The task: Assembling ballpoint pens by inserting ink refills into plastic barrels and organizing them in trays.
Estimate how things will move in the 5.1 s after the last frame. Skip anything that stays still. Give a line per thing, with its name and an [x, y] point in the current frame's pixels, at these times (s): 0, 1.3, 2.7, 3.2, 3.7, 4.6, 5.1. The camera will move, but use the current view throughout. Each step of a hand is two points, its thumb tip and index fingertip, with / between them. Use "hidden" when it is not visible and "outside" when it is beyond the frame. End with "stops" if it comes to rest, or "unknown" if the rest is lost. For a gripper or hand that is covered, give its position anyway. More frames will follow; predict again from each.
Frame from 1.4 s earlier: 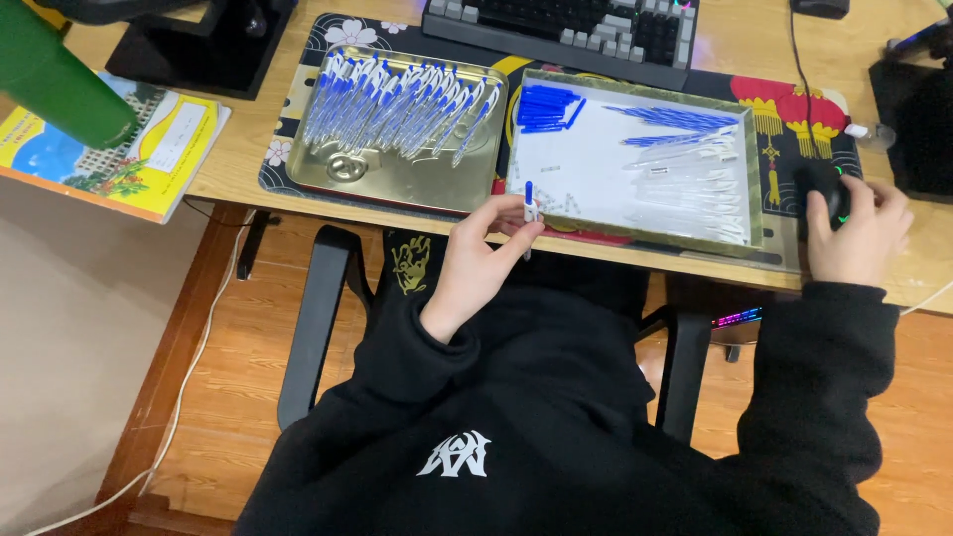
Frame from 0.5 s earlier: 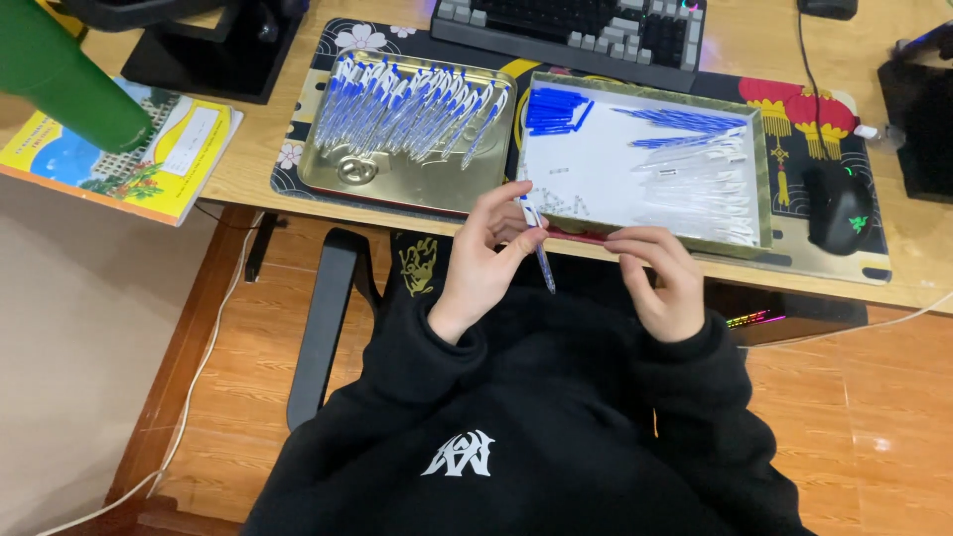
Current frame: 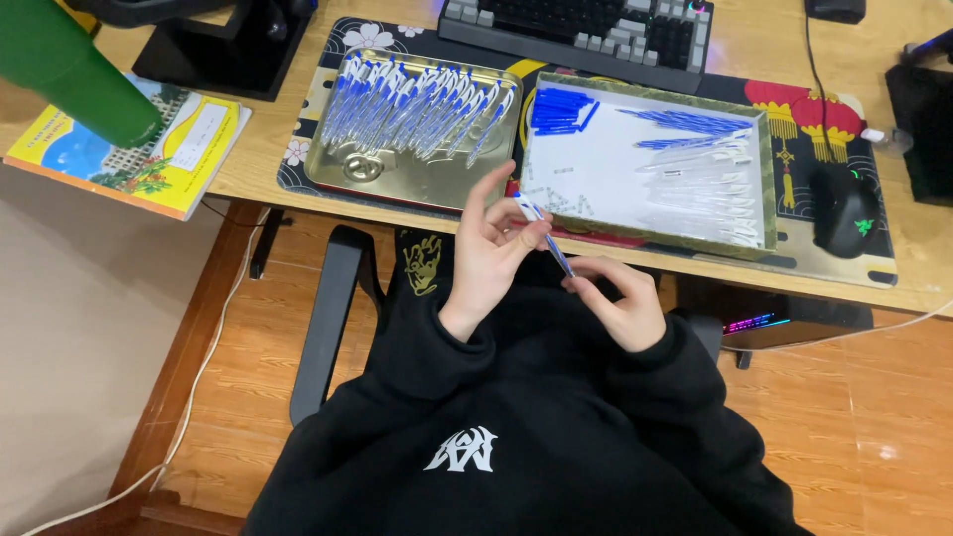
blue and white ballpoint pen: [546, 237] [323, 74] hidden hidden hidden hidden hidden
clear pen barrel with white clip: hidden hidden [702, 200] [579, 224] [518, 193] [534, 237] [530, 239]
left hand: [547, 224]/[510, 164] [346, 91]/[317, 65] [499, 187]/[511, 178] [573, 233]/[571, 206] [513, 208]/[518, 189] [562, 242]/[548, 234] [560, 244]/[546, 235]
right hand: [571, 279]/[562, 263] [607, 277]/[596, 262] [710, 201]/[711, 191] [576, 232]/[566, 222] [563, 163]/[556, 163] [572, 226]/[575, 213] [569, 232]/[575, 220]

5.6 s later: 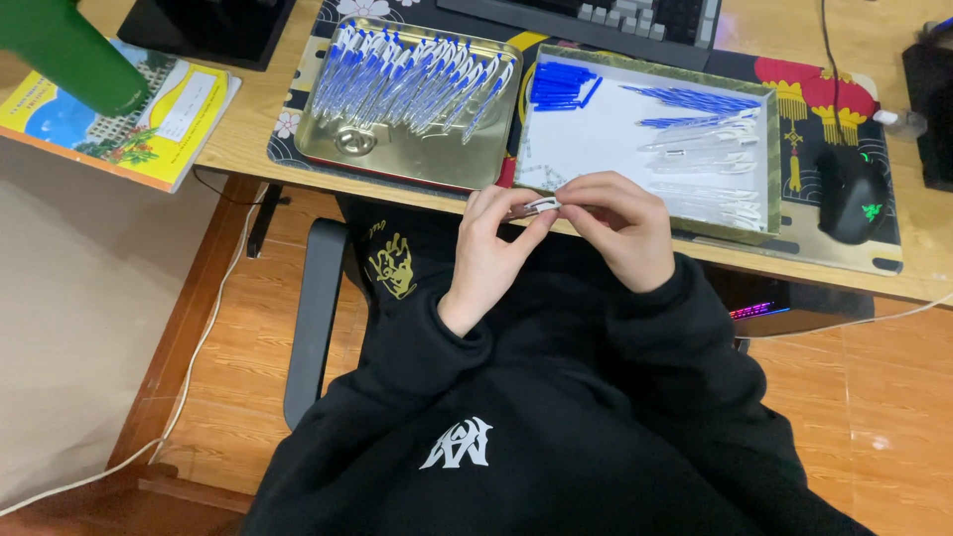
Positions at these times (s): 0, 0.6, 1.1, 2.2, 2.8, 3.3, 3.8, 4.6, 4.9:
clear pen barrel with white clip: [523, 211] [533, 204] [532, 207] [525, 215] [523, 215] [506, 204] [522, 215] [524, 232] [543, 227]
thin blue ink refill: hidden hidden hidden [645, 164] [605, 174] hidden hidden hidden hidden
blue pen plunger: hidden hidden hidden hidden hidden [594, 100] [568, 203] [584, 204] [609, 207]
left hand: [555, 215]/[543, 202] [552, 211]/[548, 193] [550, 211]/[542, 202] [554, 214]/[546, 199] [550, 214]/[544, 199] [529, 199]/[529, 191] [548, 214]/[541, 198] [557, 224]/[559, 215] [565, 224]/[577, 208]
right hand: [562, 205]/[560, 197] [663, 120]/[670, 113] [656, 117]/[662, 107] [618, 168]/[607, 169] [567, 193]/[562, 184] [594, 113]/[591, 93] [559, 209]/[547, 200] [560, 214]/[558, 205] [582, 216]/[580, 209]

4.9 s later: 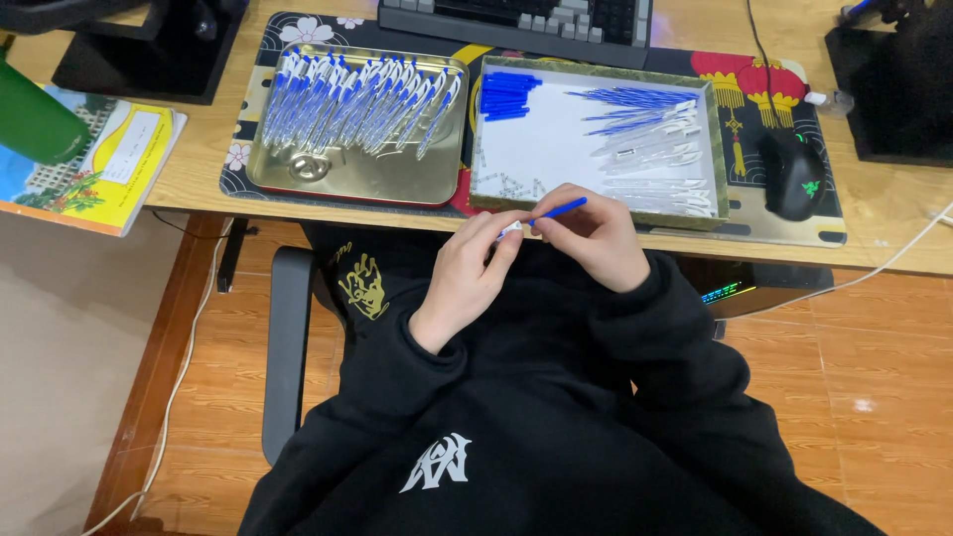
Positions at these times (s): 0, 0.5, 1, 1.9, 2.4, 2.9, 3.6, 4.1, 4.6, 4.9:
clear pen barrel with white clip: [499, 235] [500, 239] [495, 245] [501, 230] [491, 231] [542, 248] [537, 256] [539, 253] [262, 81] hidden
blue pen plunger: [560, 210] [546, 216] [537, 226] [533, 212] [533, 212] [590, 240] [586, 249] [589, 243] hidden hidden
left hand: [519, 230]/[530, 214] [520, 235]/[527, 209] [516, 237]/[523, 216] [515, 238]/[514, 206] [506, 233]/[506, 208] [529, 252]/[553, 223] [545, 259]/[550, 227] [545, 258]/[553, 225] [294, 93]/[272, 64] [295, 80]/[291, 78]
right hand: [536, 221]/[533, 214] [530, 232]/[527, 215] [526, 237]/[516, 220] [541, 223]/[535, 179] [575, 221]/[571, 185] [610, 245]/[658, 152] [594, 249]/[637, 157] [592, 255]/[634, 165] [676, 186]/[737, 141] [693, 169]/[731, 120]

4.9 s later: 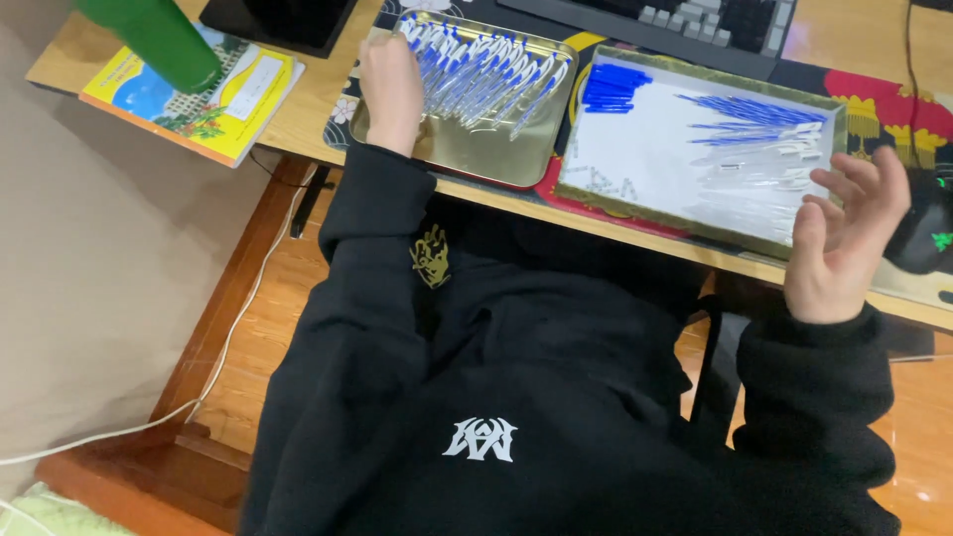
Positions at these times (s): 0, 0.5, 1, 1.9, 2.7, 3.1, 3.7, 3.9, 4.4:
clear pen barrel with white clip: hidden [752, 206] [701, 200] [509, 132] [511, 147] [517, 205] [575, 231] [575, 229] [583, 231]
left hand: [406, 50]/[403, 48] [478, 127]/[484, 115] [618, 219]/[628, 179] [516, 164]/[505, 121] [514, 168]/[520, 146] [549, 200]/[538, 184] [591, 235]/[593, 213] [592, 233]/[595, 210] [603, 239]/[607, 215]
right hand: [812, 199]/[873, 153] [748, 205]/[745, 193] [696, 212]/[700, 192] [887, 159]/[925, 142] [629, 199]/[630, 187] [656, 160]/[645, 147] [630, 220]/[626, 209] [622, 219]/[621, 210] [622, 222]/[612, 216]

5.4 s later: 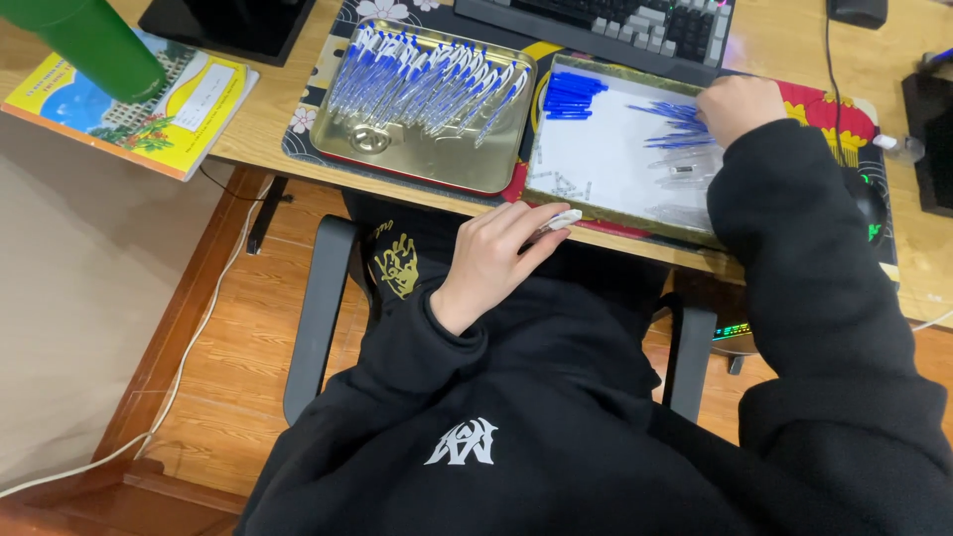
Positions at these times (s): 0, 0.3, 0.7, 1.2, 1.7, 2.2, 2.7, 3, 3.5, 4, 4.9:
clear pen barrel with white clip: [545, 226] [545, 219] [539, 228] [545, 233] [534, 227] [526, 224] [509, 208] [501, 201] [497, 206] [535, 231] [532, 241]
thin blue ink refill: hidden [755, 65] [697, 213] [640, 213] [626, 212] [613, 210] hidden hidden hidden hidden hidden
blue pen plunger: hidden hidden hidden hidden hidden hidden hidden hidden [597, 120] [589, 209] [605, 234]
left hand: [565, 230]/[563, 208] [558, 225]/[565, 198] [570, 233]/[577, 213] [574, 235]/[578, 221] [566, 229]/[568, 211] [556, 225]/[560, 207] [537, 208]/[537, 197] [529, 199]/[528, 188] [525, 201]/[524, 192] [566, 229]/[566, 217] [579, 240]/[573, 228]
right hand: [696, 129]/[706, 114] [748, 61]/[760, 49] [665, 194]/[662, 186] [605, 215]/[597, 210] [589, 215]/[585, 210] [570, 215]/[570, 207] [567, 140]/[566, 129] [571, 124]/[570, 116] [599, 122]/[600, 121] [590, 208]/[585, 197] [581, 234]/[597, 223]

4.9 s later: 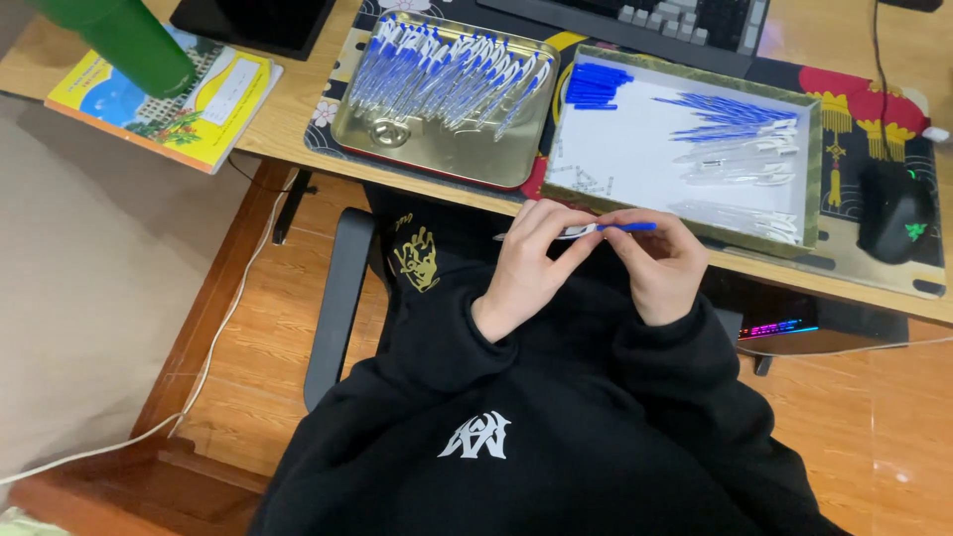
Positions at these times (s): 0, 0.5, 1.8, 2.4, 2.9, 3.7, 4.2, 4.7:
clear pen barrel with white clip: [551, 234] [568, 232] [557, 233] [578, 239] [583, 228] hidden hidden hidden
left hand: [599, 234]/[594, 220] [606, 234]/[598, 221] [610, 243]/[609, 230] [612, 242]/[623, 227] [594, 234]/[604, 208] [465, 67]/[470, 62] [495, 74]/[469, 125] [540, 129]/[554, 110]
right hand: [602, 227]/[619, 216] [608, 223]/[614, 215] [614, 246]/[611, 228] [655, 255]/[674, 158] [733, 250]/[760, 148] [699, 219]/[746, 153] [762, 133]/[770, 169] [747, 177]/[741, 162]

